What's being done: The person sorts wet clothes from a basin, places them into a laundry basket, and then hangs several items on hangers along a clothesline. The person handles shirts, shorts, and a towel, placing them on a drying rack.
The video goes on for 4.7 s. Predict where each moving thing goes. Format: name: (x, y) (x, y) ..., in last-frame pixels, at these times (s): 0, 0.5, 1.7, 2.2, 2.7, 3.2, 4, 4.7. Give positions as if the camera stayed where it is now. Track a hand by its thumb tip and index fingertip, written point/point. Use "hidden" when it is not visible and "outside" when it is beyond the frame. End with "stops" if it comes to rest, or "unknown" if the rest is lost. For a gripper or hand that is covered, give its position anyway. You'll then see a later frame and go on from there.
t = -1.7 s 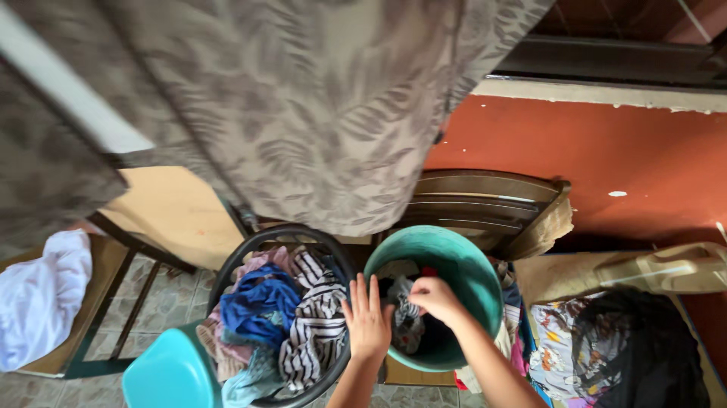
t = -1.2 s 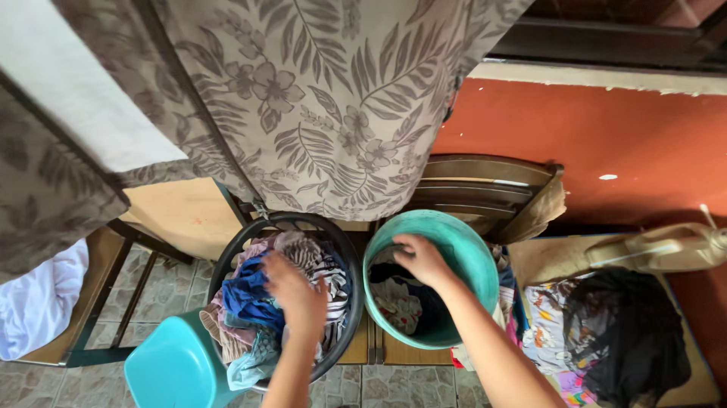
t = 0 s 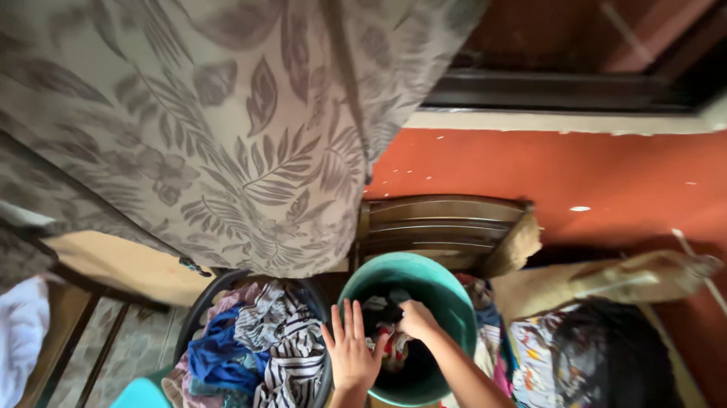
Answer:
white and red floral garment: (392, 342) (397, 339) (244, 366) (322, 316) (505, 361) (545, 374) (523, 339) (523, 339)
beige garment: (394, 356) (428, 362) (257, 399) (272, 386) stops
small black garment: (392, 308) (392, 292) (158, 308) (237, 330) stops
dark patterned garment: hidden hidden (271, 277) (288, 315) stops
left hand: (384, 336)/(353, 301) (430, 378)/(387, 295) (161, 374)/(168, 352) (228, 363)/(227, 343) outside/(465, 405) outside (376, 356)/(367, 318) (378, 362)/(367, 326)
right hand: (397, 328)/(398, 317) (414, 344)/(403, 304) outside/(217, 377) (308, 355)/(303, 338) (567, 389)/(559, 383) (606, 372)/(601, 361) (408, 342)/(406, 301) (377, 344)/(389, 297)

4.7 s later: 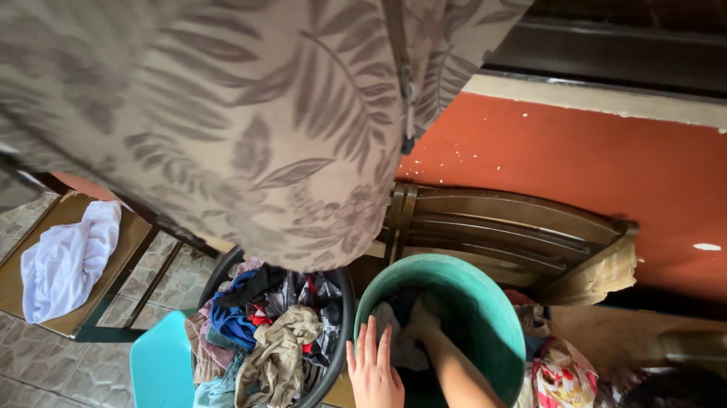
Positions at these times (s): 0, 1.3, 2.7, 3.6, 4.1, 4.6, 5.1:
pale pink garment: (400, 338) (320, 327) hidden (203, 352) stops
gray shorts with white stripes: hidden hidden (292, 343) (272, 356) stops
left hand: (389, 368)/(385, 325) (257, 370)/(265, 369) (77, 394)/(102, 358) outside outside outside unknown
right hand: (397, 342)/(422, 295) (338, 354)/(343, 327) (318, 358)/(340, 301) outside outside unknown

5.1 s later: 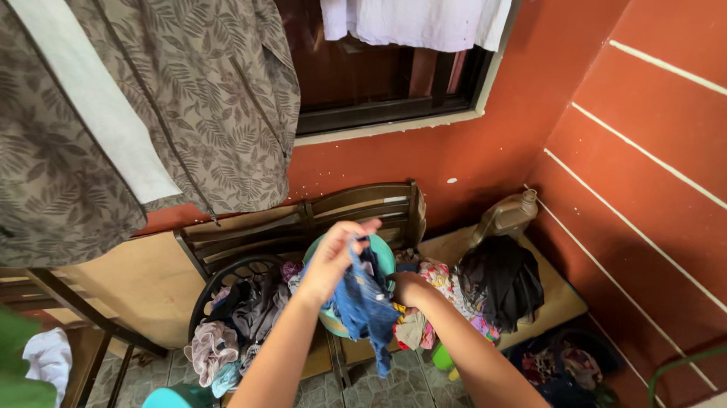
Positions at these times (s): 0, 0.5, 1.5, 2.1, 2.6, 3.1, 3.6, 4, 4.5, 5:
blue denim romper: (363, 304) (352, 325) outside outside outside outside outside outside outside hidden
left hand: (362, 246)/(364, 234) (373, 268)/(380, 247) outside/(491, 395) outside outside outside outside outside unknown
right hand: (388, 297)/(388, 283) (378, 295)/(394, 267) outside outside outside outside outside outside outside unknown

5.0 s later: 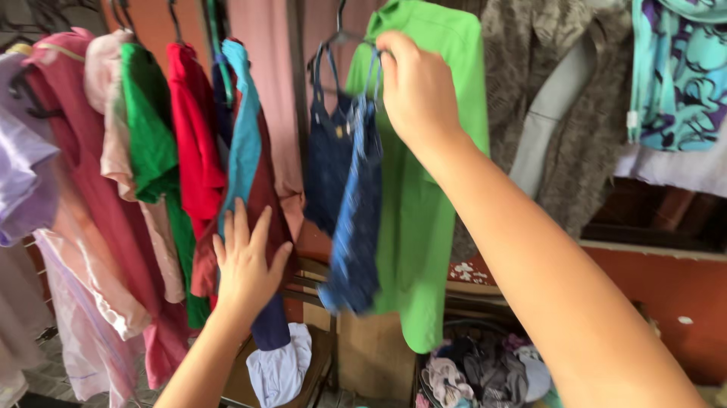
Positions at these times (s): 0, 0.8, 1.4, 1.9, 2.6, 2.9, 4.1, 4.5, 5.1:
blue denim romper: (346, 198) (333, 255) stops
gray shorts with white stripes: (494, 374) (494, 374) (494, 374) (494, 374) (503, 335) (514, 383) outside outside outside
left hand: (288, 247)/(266, 206) (354, 230)/(334, 186) (510, 359)/(514, 324) outside/(477, 393) (491, 352)/(482, 347) (520, 347)/(523, 347) outside outside outside
right hand: (384, 53)/(379, 43) (358, 111)/(362, 61) (558, 326)/(560, 305) outside/(519, 394) (556, 321)/(550, 297) (529, 384)/(534, 362) outside outside outside

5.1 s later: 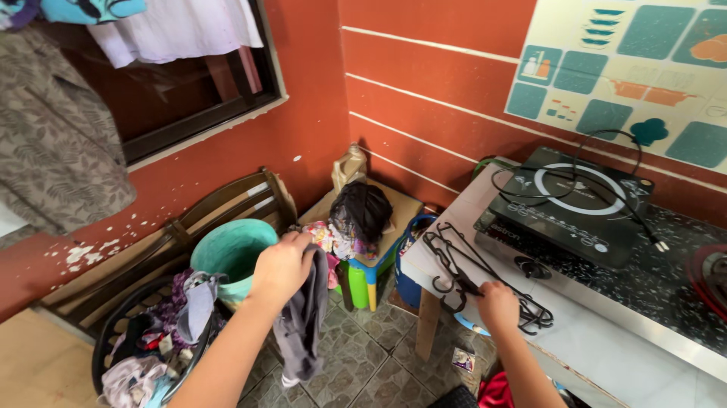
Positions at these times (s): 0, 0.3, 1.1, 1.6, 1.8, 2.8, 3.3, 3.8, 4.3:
gray shorts with white stripes: (302, 317) (293, 309) (245, 341) (211, 337) (229, 321) (248, 325) (177, 367) (126, 369) (69, 390)
black plastic hanger: (477, 278) (479, 281) (271, 308) (237, 319) (204, 329) (235, 275) (172, 308) (21, 342) outside
left hand: (311, 253)/(308, 243) (287, 245)/(283, 238) (198, 277)/(211, 270) (76, 312)/(83, 298) (85, 315)/(92, 301) (193, 296)/(188, 288) (101, 337)/(102, 319) outside outside
right hand: (480, 296)/(483, 292) (489, 263)/(492, 261) (259, 325)/(263, 323) (289, 286)/(268, 267) (300, 267)/(280, 249) (276, 281)/(276, 255) (228, 345)/(221, 335) (173, 300)/(146, 287) (98, 306)/(95, 295)

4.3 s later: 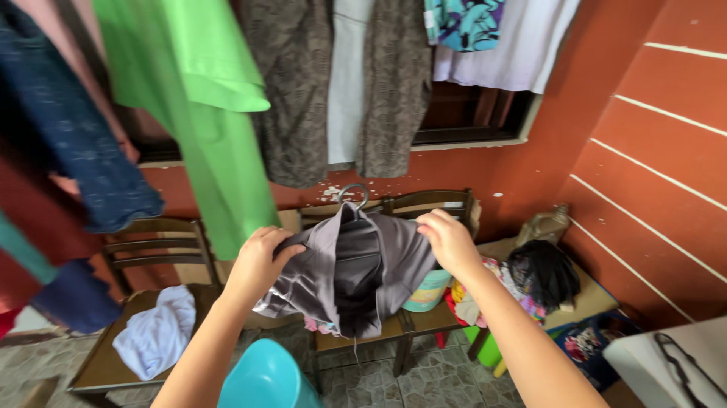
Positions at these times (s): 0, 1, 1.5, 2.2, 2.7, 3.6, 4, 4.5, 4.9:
blue denim romper: (80, 136) (80, 136) (80, 136) (19, 162) outside outside outside hidden hidden
gray shorts with white stripes: (352, 272) (316, 276) (160, 210) outside outside outside outside hidden hidden
black plastic hanger: (354, 212) (277, 205) (114, 20) outside outside outside hidden hidden hidden
left hand: (300, 248)/(292, 236) (234, 229)/(225, 217) (52, 60)/outside outside outside outside (70, 51)/outside (343, 174)/(360, 146) (369, 258)/(372, 233)
right hand: (419, 229)/(419, 221) (375, 236)/(372, 232) (246, 125)/(259, 119) outside outside outside (167, 23)/outside (417, 168)/(421, 134) (423, 264)/(429, 238)

